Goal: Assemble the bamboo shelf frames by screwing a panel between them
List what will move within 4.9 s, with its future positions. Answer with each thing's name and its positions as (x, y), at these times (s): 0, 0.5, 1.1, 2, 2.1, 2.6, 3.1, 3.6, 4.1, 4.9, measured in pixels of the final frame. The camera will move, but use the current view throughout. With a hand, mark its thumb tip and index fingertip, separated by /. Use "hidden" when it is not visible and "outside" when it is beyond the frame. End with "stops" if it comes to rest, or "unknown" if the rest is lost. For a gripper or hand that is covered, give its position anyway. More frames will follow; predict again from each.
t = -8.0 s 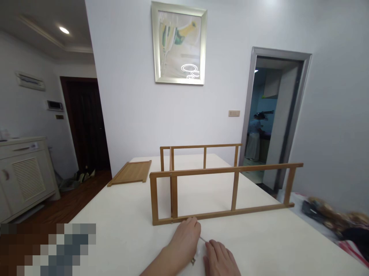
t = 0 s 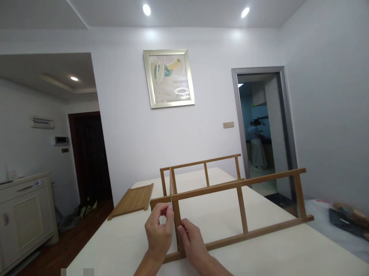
right hand: (179, 224)/(180, 233) (179, 227)/(180, 236) (174, 227)/(176, 228) (175, 230)/(174, 236) (175, 231)/(173, 234) (176, 231)/(174, 228) (176, 231)/(173, 229) (176, 230)/(174, 231) (176, 230)/(175, 233) (176, 229)/(177, 236)

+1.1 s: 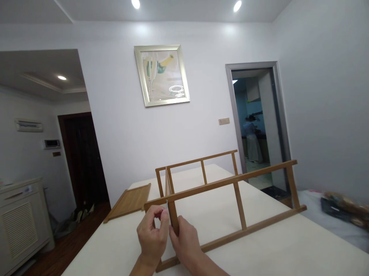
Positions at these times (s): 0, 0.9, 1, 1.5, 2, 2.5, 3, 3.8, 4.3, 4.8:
left hand: (165, 210)/(167, 213) (164, 209)/(166, 213) (164, 209)/(166, 212) (164, 209)/(166, 213) (165, 209)/(167, 212) (164, 210)/(169, 206) (164, 214)/(172, 204) (171, 213)/(174, 209) (167, 215)/(167, 210) (160, 215)/(167, 210)
right hand: (171, 226)/(174, 227) (173, 229)/(172, 235) (173, 230)/(171, 234) (174, 230)/(171, 227) (174, 230)/(171, 228) (173, 230)/(172, 230) (174, 229)/(173, 232) (174, 229)/(175, 235) (174, 229)/(174, 234) (174, 229)/(173, 232)

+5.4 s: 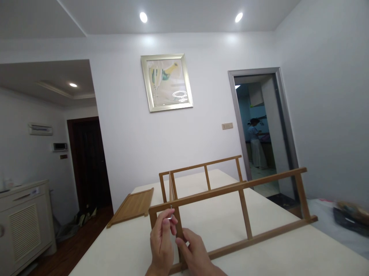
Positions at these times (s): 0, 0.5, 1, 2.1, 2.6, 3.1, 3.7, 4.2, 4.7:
left hand: (166, 218)/(172, 210) (167, 212)/(174, 211) (171, 213)/(171, 213) (171, 218)/(170, 212) (173, 222)/(178, 216) (174, 218)/(175, 214) (176, 218)/(174, 213) (177, 217)/(169, 215) (173, 221)/(172, 216)

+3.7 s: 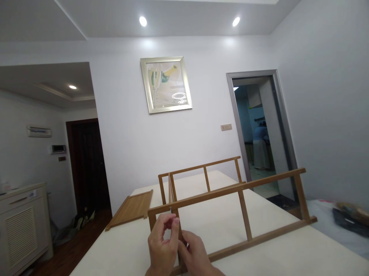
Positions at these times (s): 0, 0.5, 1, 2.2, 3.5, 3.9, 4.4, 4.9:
left hand: (176, 220)/(174, 215) (177, 219)/(168, 217) (172, 223)/(172, 218) (166, 220)/(172, 216) (177, 213)/(170, 215) (178, 215)/(167, 216) (176, 217)/(167, 216) (176, 221)/(170, 217)

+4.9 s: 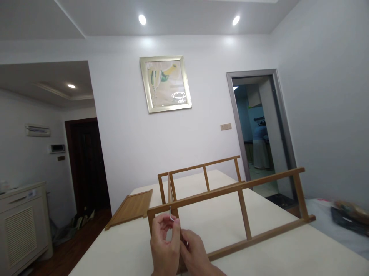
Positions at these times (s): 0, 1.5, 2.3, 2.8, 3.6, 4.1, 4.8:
left hand: (176, 220)/(170, 216) (169, 216)/(168, 216) (169, 215)/(167, 219) (166, 218)/(166, 217) (168, 213)/(166, 217) (174, 212)/(169, 217) (177, 211)/(171, 219)

